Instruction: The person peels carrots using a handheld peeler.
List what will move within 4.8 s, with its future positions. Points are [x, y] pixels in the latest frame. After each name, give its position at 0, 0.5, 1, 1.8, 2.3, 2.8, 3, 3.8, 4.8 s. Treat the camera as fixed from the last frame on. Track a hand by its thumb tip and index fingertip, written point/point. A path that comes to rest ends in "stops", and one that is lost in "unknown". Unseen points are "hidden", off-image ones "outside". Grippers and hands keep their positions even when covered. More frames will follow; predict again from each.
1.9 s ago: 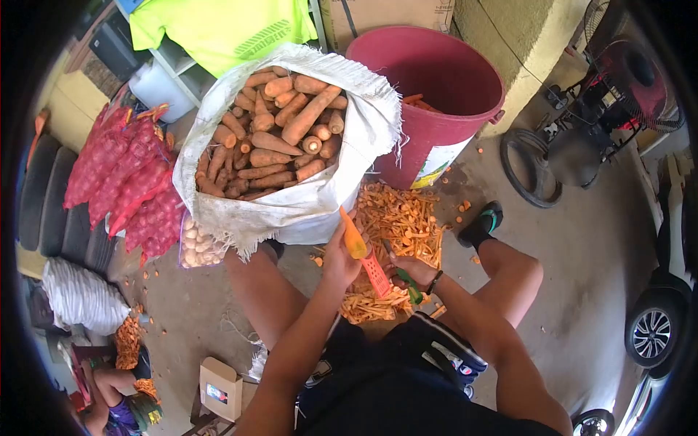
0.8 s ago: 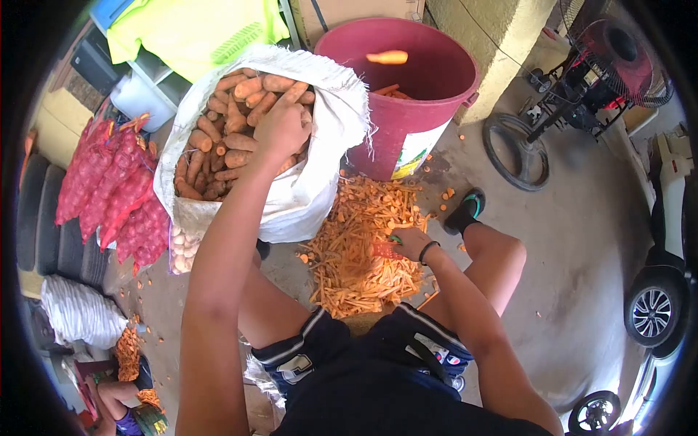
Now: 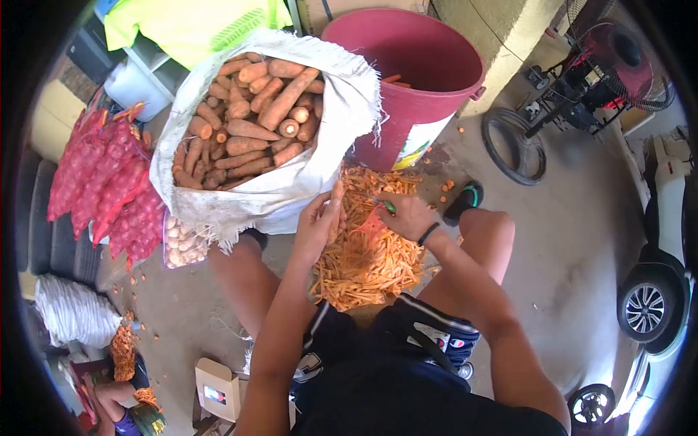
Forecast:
orange-red plastic peeler: [372, 223] [360, 237] [365, 231] [368, 224] [361, 236] [368, 224] [393, 192] [381, 206] [386, 199]
small green-handled knife: [385, 205] [371, 217] [387, 216] [392, 213] [383, 228] [389, 215] [419, 185] [404, 201] [411, 192]
slender carrot: [335, 210] [348, 222] [343, 225] [347, 232] [349, 232] [350, 239] stops
left hand: [338, 201]/[342, 196] [361, 218]/[359, 216] [339, 210]/[345, 199] [347, 212]/[356, 202] [348, 214]/[358, 207] [349, 218]/[357, 213] [349, 219]/[358, 214] [352, 221]/[358, 213] [352, 224]/[361, 218]
right hand: [382, 212]/[380, 199] [368, 225]/[370, 216] [364, 234]/[371, 205] [367, 227]/[381, 199] [362, 234]/[376, 202] [365, 227]/[380, 197] [393, 192]/[412, 170] [378, 212]/[397, 183] [384, 200]/[404, 177]

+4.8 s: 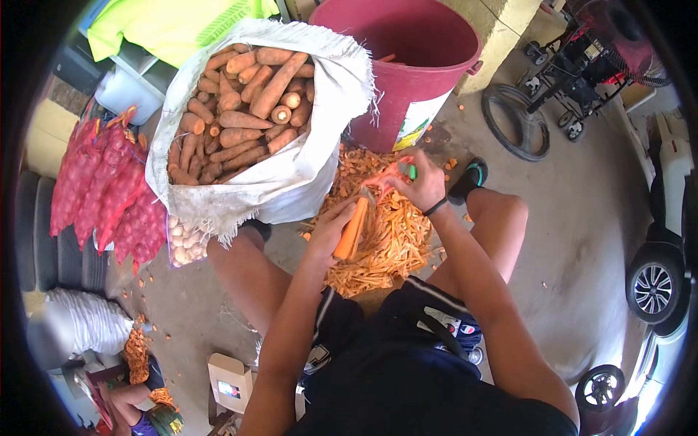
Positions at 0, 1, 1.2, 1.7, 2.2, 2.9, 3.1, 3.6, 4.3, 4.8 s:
orange-red plastic peeler: [386, 180] [385, 180] [369, 213] [383, 183] [383, 198] [362, 223] [362, 227] [374, 247] [382, 186] [377, 186]
small green-handled knife: [411, 171] [412, 174] [390, 204] [406, 175] [399, 182] [374, 206] [373, 207] [388, 199] [412, 186] [412, 186]
slender carrot: [351, 228] [349, 223] [351, 228] [352, 230] [345, 216] [354, 204] [352, 206] [366, 148] hidden hidden
left hand: [352, 207]/[362, 200] [347, 201]/[359, 201] [349, 203]/[360, 203] [354, 207]/[364, 206] [340, 213]/[345, 188] [363, 204]/[361, 200] [361, 210]/[358, 205] [366, 144]/[370, 137] [351, 185]/[355, 187] [354, 199]/[357, 199]
right hand: [384, 181]/[403, 156] [379, 186]/[400, 161] [365, 218]/[378, 185] [381, 185]/[398, 158] [392, 185]/[396, 175] [371, 210]/[375, 200] [370, 209]/[372, 202] [372, 233]/[375, 221] [390, 178]/[402, 165] [382, 179]/[394, 165]

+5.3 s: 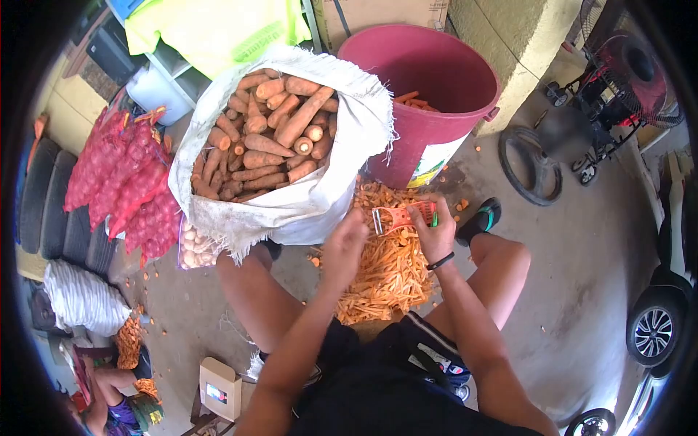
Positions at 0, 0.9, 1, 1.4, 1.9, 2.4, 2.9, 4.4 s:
orange-red plastic peeler: [402, 217] [380, 248] [381, 253] [373, 262] [372, 259] [394, 227] [370, 261] [385, 239]
small green-handled knife: [434, 219] [401, 229] [401, 236] [389, 245] [395, 243] [420, 216] [394, 246] [413, 228]
long thick carrot: [303, 117] [339, 239] [348, 250] [364, 248] [347, 248] [360, 266] [350, 250] [351, 255]
left hand: [361, 225]/[362, 217] [337, 226]/[338, 214] [351, 243]/[349, 231] [365, 255]/[360, 240] [340, 233]/[350, 228] [361, 244]/[367, 235] [349, 234]/[357, 224] [351, 237]/[356, 223]
right hand: [409, 209]/[421, 201] [393, 231]/[395, 224] [393, 237]/[394, 230] [383, 247]/[386, 239] [373, 263]/[382, 237] [398, 227]/[409, 208] [373, 254]/[381, 233] [386, 239]/[398, 218]

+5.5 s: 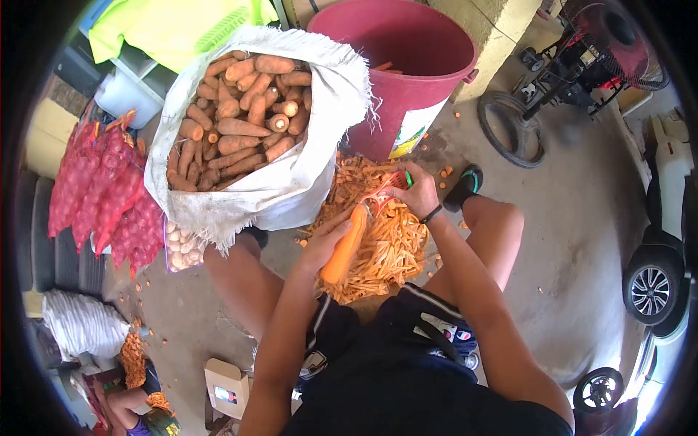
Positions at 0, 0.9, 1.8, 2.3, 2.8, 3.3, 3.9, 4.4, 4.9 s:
orange-red plastic peeler: [384, 191] [380, 191] [358, 230] [363, 225] [355, 240] [358, 227] [361, 220] [372, 207] [396, 182]
small green-handled knife: [408, 178] [406, 179] [380, 216] [385, 211] [376, 221] [378, 213] [379, 210] [391, 198] [416, 168]
long thick carrot: [345, 245] [344, 240] [339, 235] [342, 234] [340, 229] [339, 223] [342, 229] [344, 236] [353, 245]
left hand: [349, 224]/[354, 211] [341, 212]/[351, 210] [333, 209]/[345, 208] [336, 209]/[349, 210] [332, 207]/[348, 207] [332, 199]/[349, 203] [337, 206]/[352, 207] [338, 213]/[352, 219] [353, 217]/[359, 217]
right hand: [383, 193]/[397, 170] [381, 188]/[395, 167] [354, 235]/[364, 204] [359, 227]/[371, 198] [354, 242]/[361, 209] [355, 236]/[364, 203] [356, 231]/[367, 198] [367, 214]/[379, 184] [395, 182]/[409, 160]

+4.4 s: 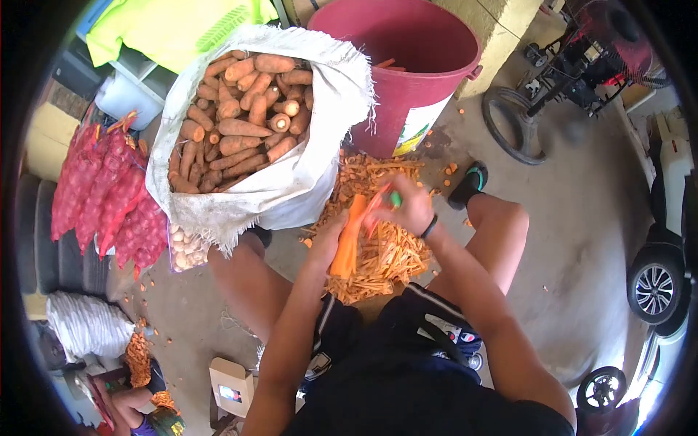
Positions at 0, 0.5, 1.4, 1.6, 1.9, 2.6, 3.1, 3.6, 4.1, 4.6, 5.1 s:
orange-red plastic peeler: [375, 207] [399, 182] [363, 231] [368, 233] [388, 263] [384, 255] [384, 229] [367, 234] [379, 234] [378, 203] [387, 181]
small green-handled knife: [395, 198] [420, 167] [368, 211] [375, 213] [378, 219] [384, 229] [392, 201] [379, 211] [385, 205] [409, 193] [413, 163]
long thick carrot: [348, 237] [357, 246] [352, 211] [353, 215] [343, 243] hidden hidden hidden hidden hidden hidden
short stubby carrot: [257, 110] [257, 110] [257, 110] [257, 110] [257, 110] [255, 107] [251, 99] [350, 210] [349, 217] [353, 215] [355, 229]
left hand: [342, 213]/[356, 219] [357, 217]/[363, 217] [362, 211]/[357, 207] [360, 218]/[357, 210] [362, 223]/[359, 226] [259, 107]/[247, 97] [249, 93]/[244, 83] [366, 209]/[354, 199] [351, 201]/[349, 197] [345, 191]/[360, 190] [352, 205]/[360, 202]
right hand: [370, 215]/[383, 184] [399, 181]/[413, 158] [369, 216]/[373, 204] [370, 214]/[373, 206] [385, 252]/[390, 245] [382, 240]/[381, 230] [390, 208]/[386, 197] [375, 214]/[377, 206] [379, 217]/[383, 202] [372, 214]/[382, 166] [383, 180]/[395, 146]

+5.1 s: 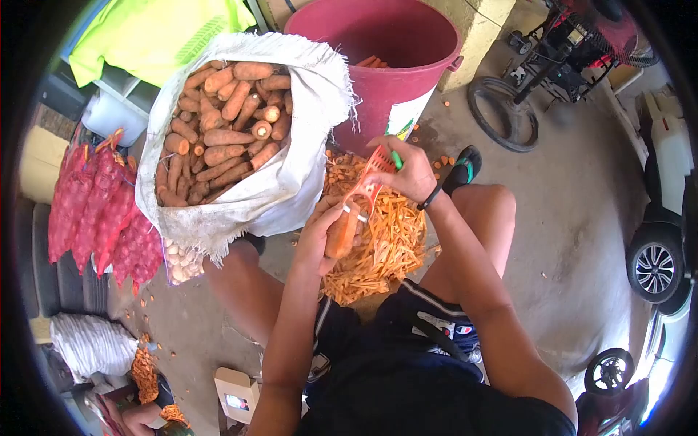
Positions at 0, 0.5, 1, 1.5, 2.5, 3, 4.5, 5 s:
orange-red plastic peeler: [371, 180] [368, 181] [378, 173] [377, 179] [361, 205] [361, 204] [361, 200] [369, 188]
small green-handled knife: [396, 160] [397, 165] [403, 159] [404, 166] [386, 190] [387, 188] [386, 182] [397, 169]
left hand: [336, 207]/[345, 203] [332, 212]/[342, 209] [332, 212]/[341, 209] [330, 211]/[340, 211] [323, 210]/[332, 208] [328, 211]/[336, 210] [332, 216]/[341, 219] [330, 213]/[338, 216]
right hand: [366, 179]/[376, 144] [365, 183]/[380, 149] [370, 172]/[390, 143] [368, 184]/[388, 152] [361, 207]/[367, 181] [363, 203]/[369, 184] [364, 199]/[371, 175] [371, 186]/[382, 165]

